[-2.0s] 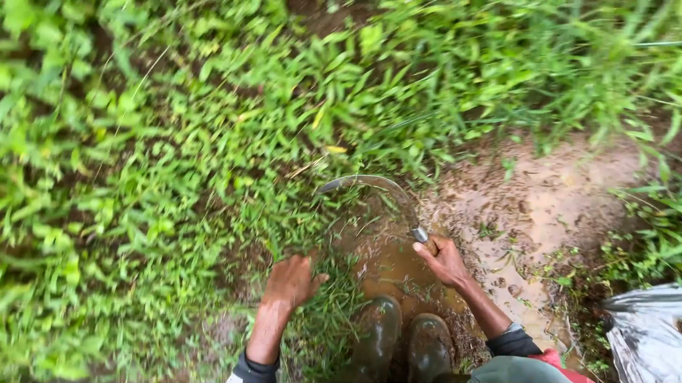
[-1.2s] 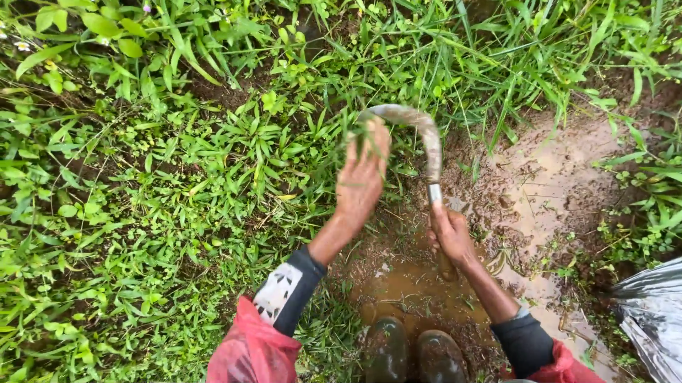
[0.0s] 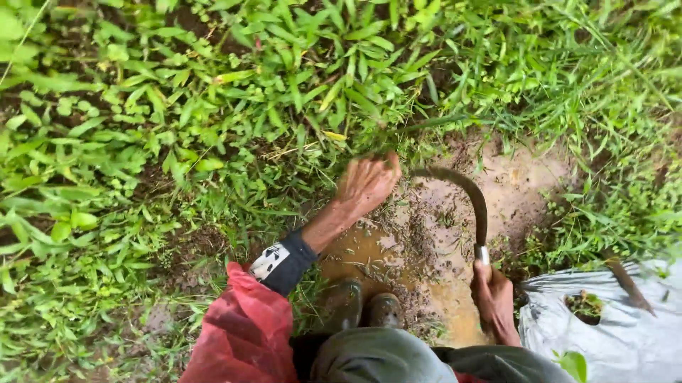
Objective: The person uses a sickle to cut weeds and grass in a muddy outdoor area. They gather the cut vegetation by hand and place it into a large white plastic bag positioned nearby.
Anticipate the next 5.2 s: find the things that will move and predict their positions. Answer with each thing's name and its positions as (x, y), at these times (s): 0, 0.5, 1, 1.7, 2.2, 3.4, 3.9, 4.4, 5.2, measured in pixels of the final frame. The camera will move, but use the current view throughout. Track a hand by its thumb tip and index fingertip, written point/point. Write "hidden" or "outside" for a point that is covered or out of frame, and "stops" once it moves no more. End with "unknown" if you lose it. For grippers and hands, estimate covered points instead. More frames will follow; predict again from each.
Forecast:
curved sickle with wooden handle: (481, 218) (496, 197) (408, 161) (359, 161) (408, 183) (380, 176) (408, 161) (370, 167) (359, 184)
left hand: (396, 165)/(391, 150) (333, 209)/(335, 198) (297, 182)/(316, 159) (307, 186)/(312, 197) (305, 227)/(307, 234) (293, 212)/(303, 209) (287, 220)/(297, 216) (297, 228)/(301, 218) (292, 205)/(286, 213)
right hand: (476, 259)/(475, 282) (483, 239)/(483, 241) (420, 190)/(431, 186) (389, 187)/(402, 188) (430, 208)/(438, 216) (401, 201)/(407, 208) (405, 203)/(412, 204) (390, 195)/(401, 196) (384, 208)/(392, 208)

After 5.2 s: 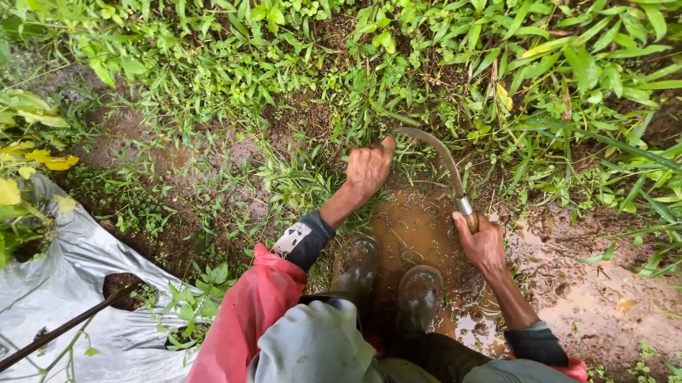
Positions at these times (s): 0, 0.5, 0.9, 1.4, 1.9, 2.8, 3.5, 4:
curved sickle with wooden handle: (456, 181) (491, 188) (466, 175) (448, 155) (443, 153) (432, 148) (422, 177) (386, 152)
bunch of cut grass and weeds: (307, 183) (308, 185) (325, 183) (323, 183) (319, 189) stops
left hand: (390, 147)/(380, 150) (367, 169)/(355, 168) (362, 145)/(357, 135) (345, 145)/(352, 130) (342, 171)/(346, 149) (345, 148)/(332, 137) (333, 185)/(341, 180) (316, 162)/(309, 141)
right hand: (459, 217)/(466, 225) (474, 227)/(470, 241) (460, 218)/(461, 230) (444, 196)/(447, 206) (436, 190)/(440, 204) (433, 185)/(439, 192) (424, 216)/(429, 229) (396, 191)/(404, 201)

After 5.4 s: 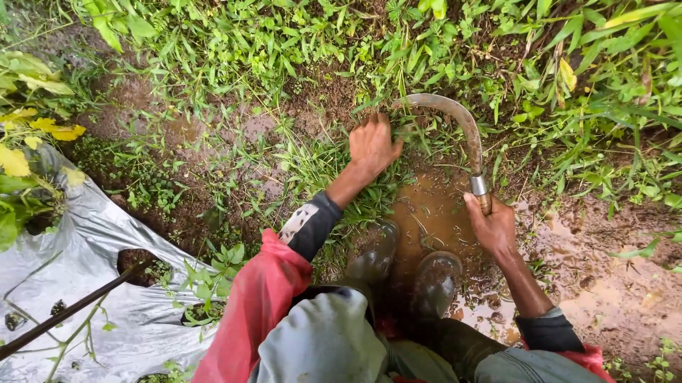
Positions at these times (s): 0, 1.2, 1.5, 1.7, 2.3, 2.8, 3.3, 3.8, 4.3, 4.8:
curved sickle with wooden handle: (475, 157) (474, 166) (442, 150) (425, 137) (418, 119) (403, 113) (406, 140) (396, 167) (391, 177) (407, 177)
bunch of cut grass and weeds: (350, 170) (351, 182) (349, 176) (345, 174) (341, 178) (344, 168) (354, 166) (356, 220) (359, 240) (359, 223)
left hand: (394, 137)/(381, 126) (351, 224)/(357, 170) (341, 207)/(362, 166) (339, 188)/(356, 167) (349, 199)/(342, 161) (343, 174)/(342, 148) (344, 165)/(341, 152) (348, 224)/(345, 213) (356, 244)/(349, 232) (351, 220)/(339, 201)
right hand: (465, 201)/(474, 220) (473, 213)/(476, 223) (454, 197)/(463, 204) (444, 181)/(456, 190) (433, 161)/(448, 165) (411, 163)/(420, 171) (424, 178)/(432, 189) (432, 197)/(446, 197) (420, 200)/(430, 201) (436, 198)/(447, 201)

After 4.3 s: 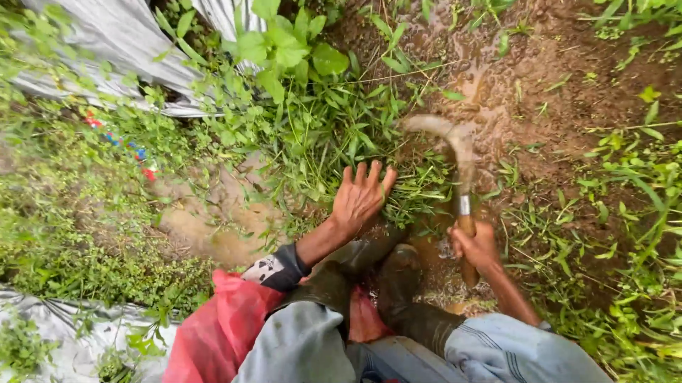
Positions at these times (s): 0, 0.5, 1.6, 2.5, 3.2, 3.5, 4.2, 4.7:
curved sickle with wooden handle: (465, 183) (466, 196) (450, 203) (483, 161) (476, 149) (485, 145) (453, 146) (399, 214)
bunch of cut grass and weeds: (386, 186) (410, 183) (375, 194) (370, 201) (361, 208) (360, 207) (360, 207) (339, 215)
left hand: (379, 183)/(389, 170) (410, 171)/(429, 149) (360, 191)/(366, 172) (365, 200)/(365, 185) (369, 227)/(357, 189) (369, 229)/(358, 190) (368, 225)/(359, 191) (347, 233)/(336, 197)
right hand: (455, 225)/(457, 234) (456, 231)/(458, 243) (452, 245)/(454, 254) (450, 213)/(450, 225) (442, 204)/(441, 206) (446, 199)/(446, 204) (433, 206)/(434, 207) (420, 246)/(428, 249)

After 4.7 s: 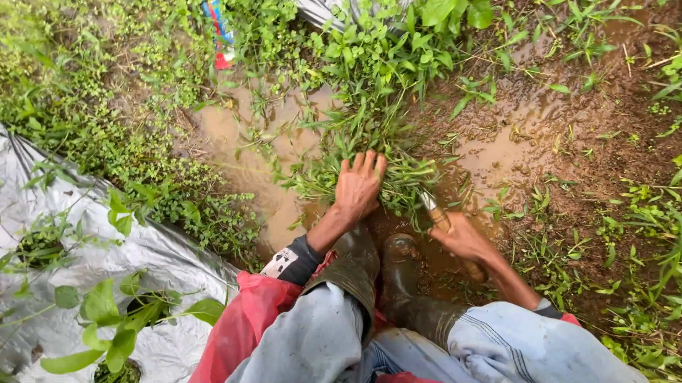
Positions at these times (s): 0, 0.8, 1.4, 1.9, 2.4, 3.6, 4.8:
curved sickle with wooden handle: (426, 199) (447, 199) (433, 213) (471, 163) (421, 178) (424, 170) (403, 180)
bunch of cut grass and weeds: (371, 179) (370, 190) (363, 181) (357, 181) (355, 181) (356, 177) (352, 175)
left hand: (368, 200)/(378, 159) (368, 204)/(378, 172) (356, 200)/(372, 154) (356, 201)/(365, 155) (353, 199)/(361, 155) (355, 199)/(362, 154) (360, 201)/(365, 154)
right hand: (434, 235)/(440, 240) (451, 236)/(453, 244) (440, 241)/(448, 247) (467, 194)/(454, 216) (432, 203)/(428, 225) (426, 197)/(420, 219) (415, 185)/(417, 209)

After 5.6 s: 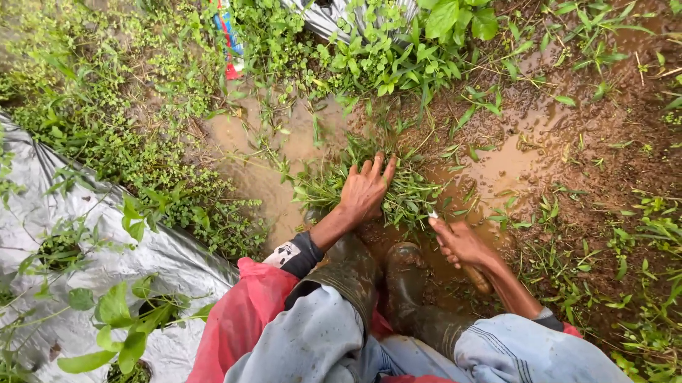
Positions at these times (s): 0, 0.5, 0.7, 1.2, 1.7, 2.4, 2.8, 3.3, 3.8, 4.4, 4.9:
curved sickle with wooden handle: (432, 213) (461, 213) (464, 195) (546, 175) (537, 154) (528, 141) (546, 148) (484, 153) (536, 136) (487, 158) (493, 148)
bunch of cut grass and weeds: (373, 187) (393, 184) (398, 166) (395, 152) (399, 150) (403, 151) (407, 151) (403, 150) (402, 151) (396, 151) (385, 152)
left hand: (372, 206)/(393, 158) (396, 180)/(416, 158) (392, 159)/(412, 136) (380, 169)/(399, 123) (373, 169)/(403, 121) (430, 108)/(438, 84) (408, 100)/(405, 99) (402, 102)/(403, 101) (395, 104)/(400, 100) (374, 120)/(380, 118) (349, 135)/(358, 117)
right hand: (435, 223)/(441, 246) (470, 235)/(476, 254) (469, 225)/(471, 240) (516, 211)/(507, 224) (500, 196)/(501, 204) (484, 179)/(485, 190) (484, 183)/(482, 192) (465, 193)/(465, 198) (474, 179)/(471, 184) (457, 199)/(456, 203) (460, 191)/(459, 197)

